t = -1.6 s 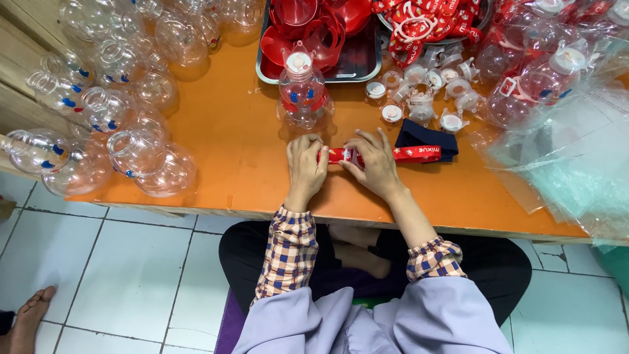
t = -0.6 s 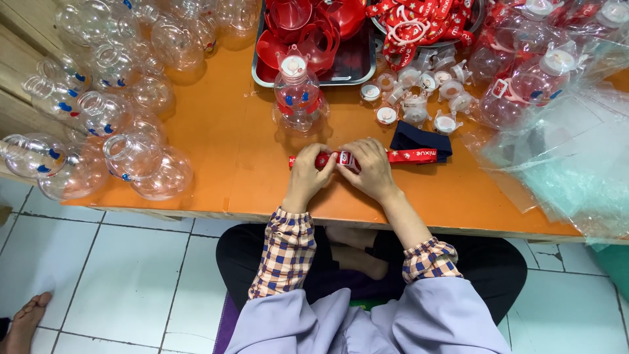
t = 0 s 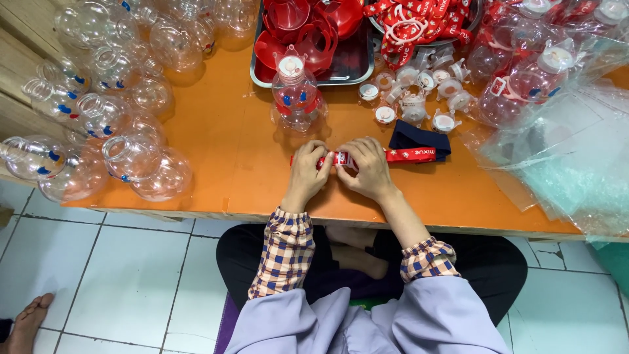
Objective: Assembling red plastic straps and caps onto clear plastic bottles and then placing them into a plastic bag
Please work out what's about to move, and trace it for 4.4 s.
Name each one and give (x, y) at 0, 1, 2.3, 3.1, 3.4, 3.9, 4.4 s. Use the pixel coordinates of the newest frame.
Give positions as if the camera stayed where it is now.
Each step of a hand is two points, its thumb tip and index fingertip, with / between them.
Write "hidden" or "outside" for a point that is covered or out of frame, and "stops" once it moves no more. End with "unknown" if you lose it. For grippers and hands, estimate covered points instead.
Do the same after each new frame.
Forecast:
red lanyard strap with pink ring: (346, 158) (347, 156) (345, 159) (336, 153) (341, 148) (348, 145) (356, 147)
left hand: (332, 153)/(326, 162) (333, 156)/(327, 143) (339, 165)/(324, 161) (296, 140)/(292, 154) (292, 140)/(281, 147) (295, 148)/(292, 139) (298, 156)/(296, 147)
right hand: (336, 166)/(338, 151) (340, 163)/(344, 145) (349, 165)/(349, 133) (390, 137)/(391, 134) (416, 127)/(416, 126) (426, 132)/(441, 133) (427, 131)/(436, 129)

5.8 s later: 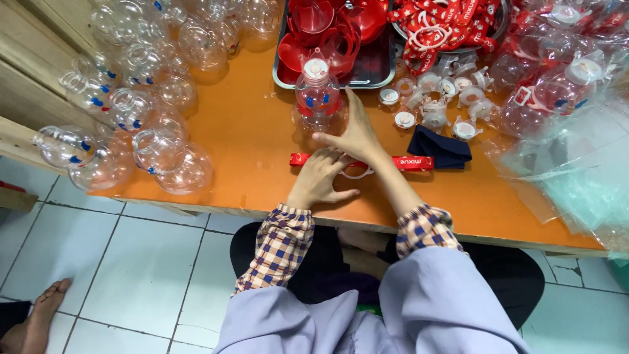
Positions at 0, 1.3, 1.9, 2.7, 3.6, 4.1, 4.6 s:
red lanyard strap with pink ring: (356, 165) (339, 112) (369, 78) (382, 94) (383, 112) (381, 114) (376, 114)
clear bottle with pink and white cap: (317, 100) (362, 139) (362, 132) (366, 133) (366, 138) (364, 136) (362, 133)
left hand: (356, 192)/(353, 160) (328, 130)/(336, 122) (362, 77)/(366, 71) (374, 97)/(380, 92) (373, 120)/(379, 116) (356, 119)/(371, 111) (349, 116)/(358, 112)
right hand: (314, 138)/(348, 88) (352, 171)/(382, 121) (356, 164)/(383, 121) stops

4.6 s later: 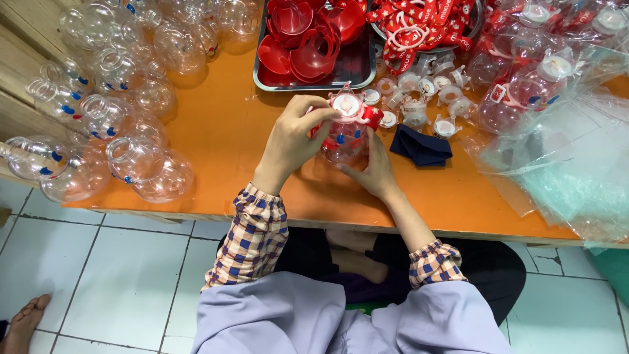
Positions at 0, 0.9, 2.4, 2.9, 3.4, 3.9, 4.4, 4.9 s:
red lanyard strap with pink ring: (356, 116) (352, 122) (358, 123) (357, 123) (359, 125) (321, 120) (353, 124) (370, 126)
clear bottle with pink and white cap: (344, 135) (352, 133) (352, 135) (354, 136) (357, 138) (335, 127) (359, 130) (371, 135)
left hand: (329, 119)/(338, 114) (331, 108)/(328, 111) (339, 108)/(334, 115) (335, 113)/(331, 120) (334, 118)/(336, 125) (298, 117)/(302, 115) (336, 109)/(339, 111) (355, 103)/(352, 110)
right hand: (335, 166)/(367, 123) (339, 166)/(377, 127) (381, 97)/(379, 110) (365, 102)/(368, 109) (371, 109)/(372, 113) (417, 133)/(424, 150) (360, 84)/(344, 79) (382, 102)/(381, 101)

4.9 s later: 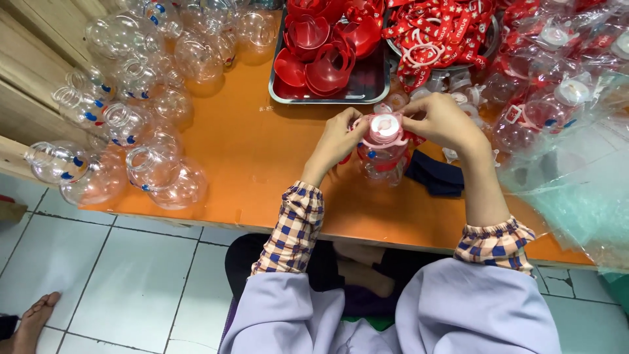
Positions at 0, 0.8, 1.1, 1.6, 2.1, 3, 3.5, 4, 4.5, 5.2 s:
red lanyard strap with pink ring: (382, 142) (389, 142) (390, 142) (389, 139) (388, 140) (383, 150) (380, 151) (378, 150) (379, 149) (380, 155)
left hand: (368, 119)/(365, 125) (376, 124)/(372, 131) (373, 126)/(373, 133) (365, 129)/(364, 139) (365, 134)/(366, 144) (389, 178)/(380, 123) (384, 176)/(359, 141) (385, 178)/(362, 144) (393, 187)/(367, 115) (393, 181)/(377, 125)
right hand: (396, 120)/(395, 118) (402, 118)/(406, 128) (397, 109)/(403, 125) (398, 117)/(399, 122) (399, 128)/(396, 126) (407, 153)/(399, 125) (407, 144)/(401, 131) (409, 149)/(405, 137) (405, 143)/(402, 138) (401, 165)/(415, 160)

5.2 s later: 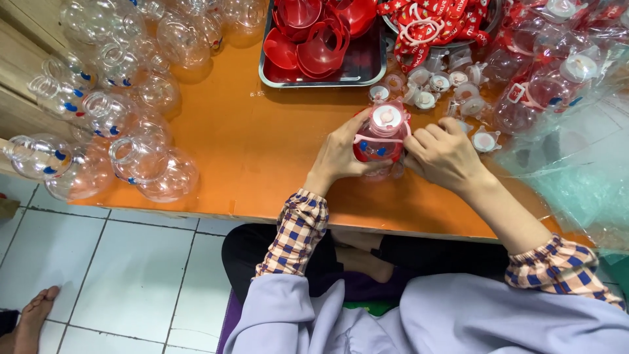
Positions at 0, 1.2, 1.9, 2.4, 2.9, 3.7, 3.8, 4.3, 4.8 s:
red lanyard strap with pink ring: (380, 140) (384, 144) (385, 146) (386, 155) (385, 154) (384, 156) (385, 157) (389, 158) (391, 160)
left hand: (393, 167)/(376, 109) (369, 136)/(369, 106) (368, 150)/(371, 137) (369, 156)/(367, 146) (362, 156)/(366, 148) (397, 161)/(375, 110) (399, 159)/(377, 107) (395, 160)/(375, 109) (391, 158)/(375, 111)
right hand: (402, 150)/(417, 145) (394, 156)/(408, 136) (370, 163)/(397, 110) (373, 162)/(400, 112) (374, 158)/(402, 106) (409, 156)/(411, 142) (410, 158)/(409, 144) (408, 138)/(411, 155) (407, 151)/(427, 164)

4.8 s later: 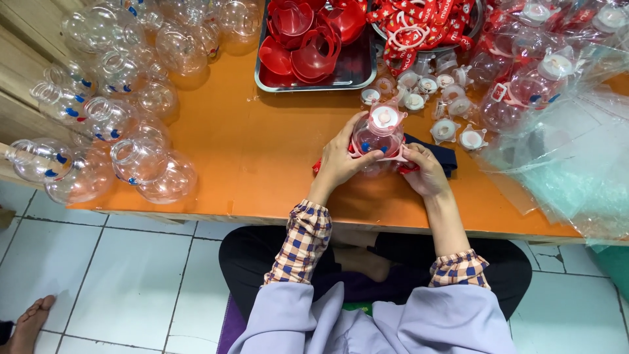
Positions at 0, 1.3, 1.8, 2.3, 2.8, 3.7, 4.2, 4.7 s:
red lanyard strap with pink ring: (383, 158) (380, 157) (376, 156) (362, 154) (360, 155) (354, 152) (359, 152) (372, 155)
left hand: (383, 156)/(366, 112) (383, 156)/(365, 112) (385, 157)/(366, 110) (353, 148)/(348, 143) (349, 137)/(352, 148) (342, 139)/(336, 145) (351, 148)/(347, 117) (373, 174)/(359, 116)
right hand: (399, 150)/(418, 162) (404, 140)/(405, 158) (365, 164)/(393, 116) (366, 166)/(392, 119) (358, 171)/(387, 120) (360, 171)/(383, 121) (361, 172)/(387, 128) (397, 161)/(399, 134)

